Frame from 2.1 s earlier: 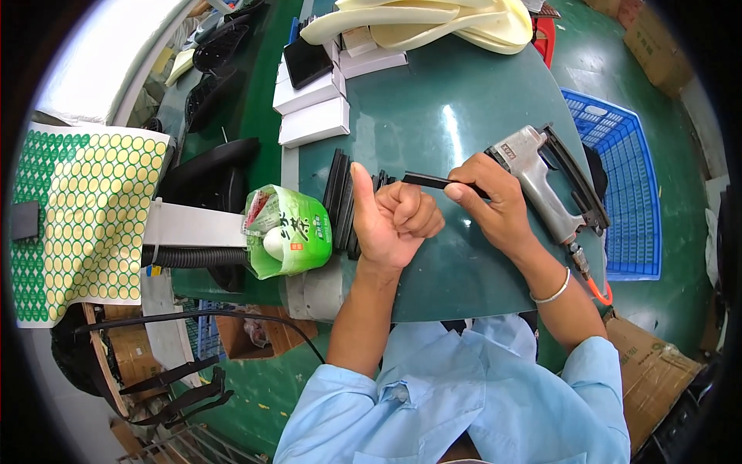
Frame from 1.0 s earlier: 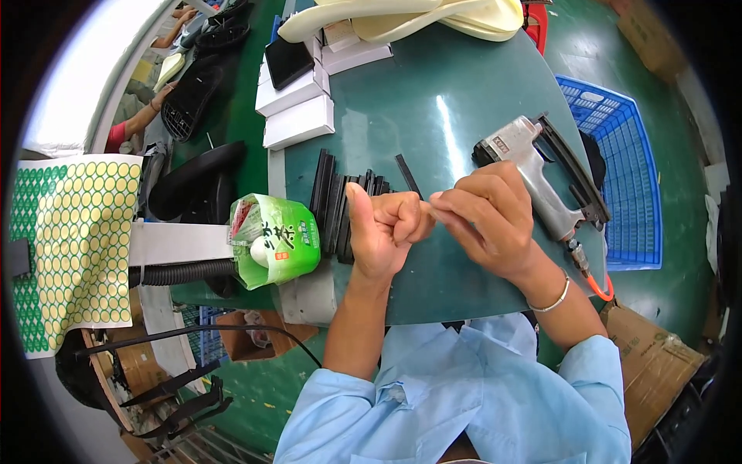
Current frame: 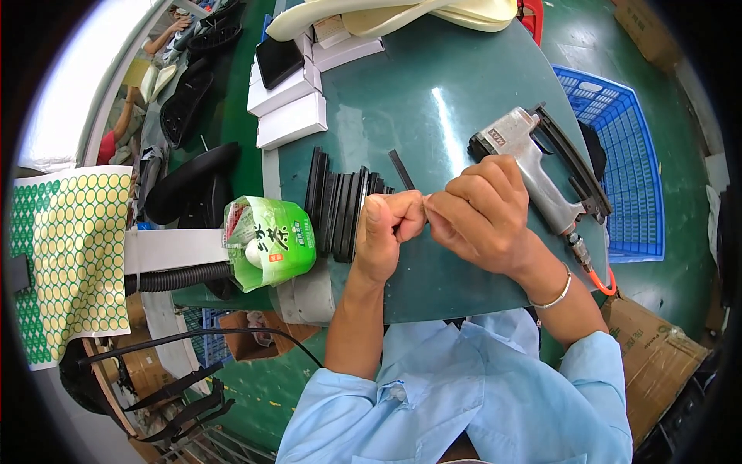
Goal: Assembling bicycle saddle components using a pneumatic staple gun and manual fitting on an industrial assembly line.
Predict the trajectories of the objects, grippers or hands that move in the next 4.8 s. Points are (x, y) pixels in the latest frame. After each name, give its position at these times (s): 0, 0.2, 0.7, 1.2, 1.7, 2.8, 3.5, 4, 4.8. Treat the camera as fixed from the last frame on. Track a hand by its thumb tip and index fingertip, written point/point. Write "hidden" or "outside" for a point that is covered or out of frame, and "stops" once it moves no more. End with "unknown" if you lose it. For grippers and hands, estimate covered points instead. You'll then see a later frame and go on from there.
left hand: (359, 199)/(395, 233) (360, 201)/(395, 233) (329, 194)/(388, 237) (337, 197)/(390, 236) (358, 196)/(391, 233) (360, 191)/(389, 227) (379, 192)/(398, 231) (347, 186)/(388, 231) (368, 188)/(393, 231)

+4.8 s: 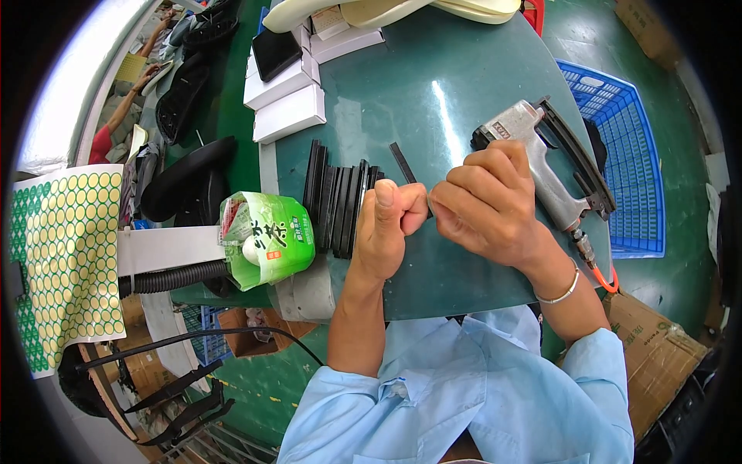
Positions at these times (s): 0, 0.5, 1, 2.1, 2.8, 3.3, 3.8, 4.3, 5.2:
left hand: (369, 183)/(394, 227) (351, 181)/(390, 226) unknown

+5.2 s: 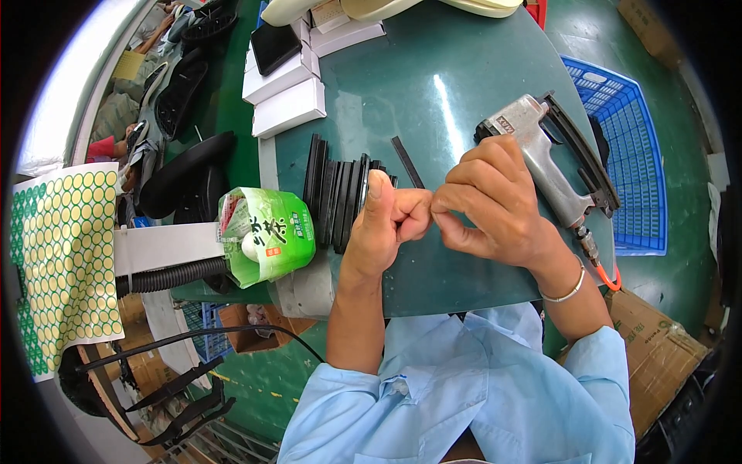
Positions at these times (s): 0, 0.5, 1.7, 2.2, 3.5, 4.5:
right hand: (442, 208)/(446, 200) (444, 210)/(450, 199) (444, 206)/(451, 200) (443, 210)/(448, 194) (442, 197)/(445, 183) (439, 193)/(433, 178)

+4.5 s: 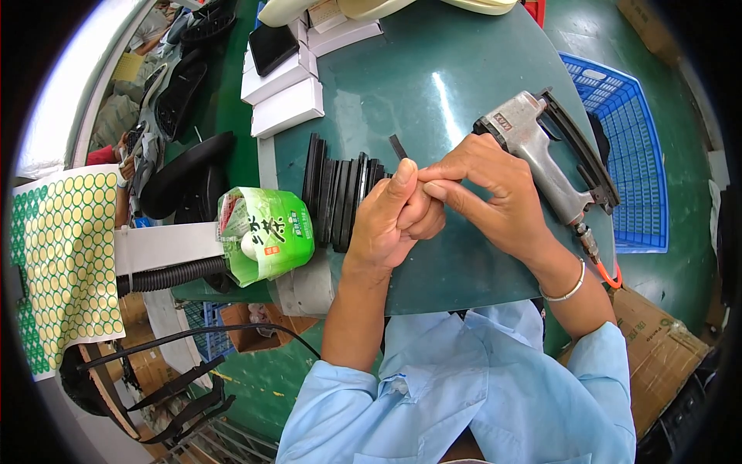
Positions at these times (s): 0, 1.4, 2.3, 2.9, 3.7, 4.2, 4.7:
black plastic strip: (409, 168) (409, 168) (409, 168) (409, 168) (413, 183) (422, 177) (364, 202)
left hand: (389, 157)/(389, 226) (389, 156)/(389, 222) (406, 161)/(396, 226) (323, 148)/(355, 206) (383, 246)/(372, 247) (383, 249)/(370, 250) (369, 227)/(363, 219)
right hand: (435, 191)/(430, 176) (437, 192)/(444, 188) (442, 197)/(451, 194) (431, 190)/(432, 175) (427, 192)/(423, 174) (443, 178)/(439, 164) (417, 199)/(410, 184)

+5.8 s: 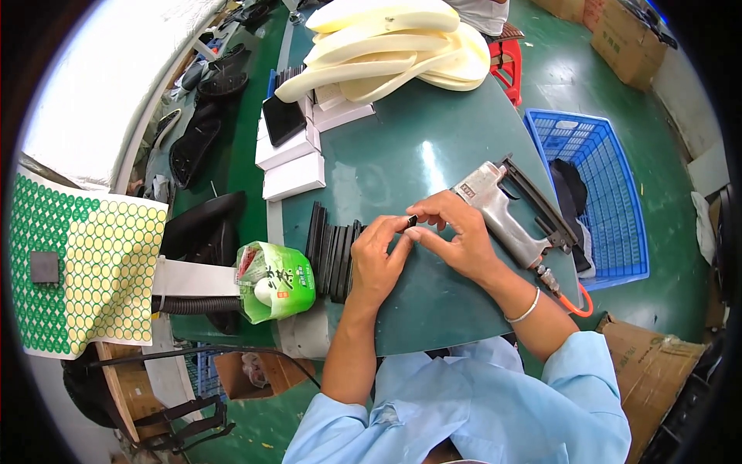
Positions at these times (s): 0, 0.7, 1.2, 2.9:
left hand: (411, 235)/(406, 220) (419, 239)/(409, 226) (417, 238)/(404, 234) (410, 234)/(392, 235)
right hand: (414, 231)/(414, 213) (420, 231)/(415, 212) (427, 232)/(423, 212) (445, 248)/(453, 251)

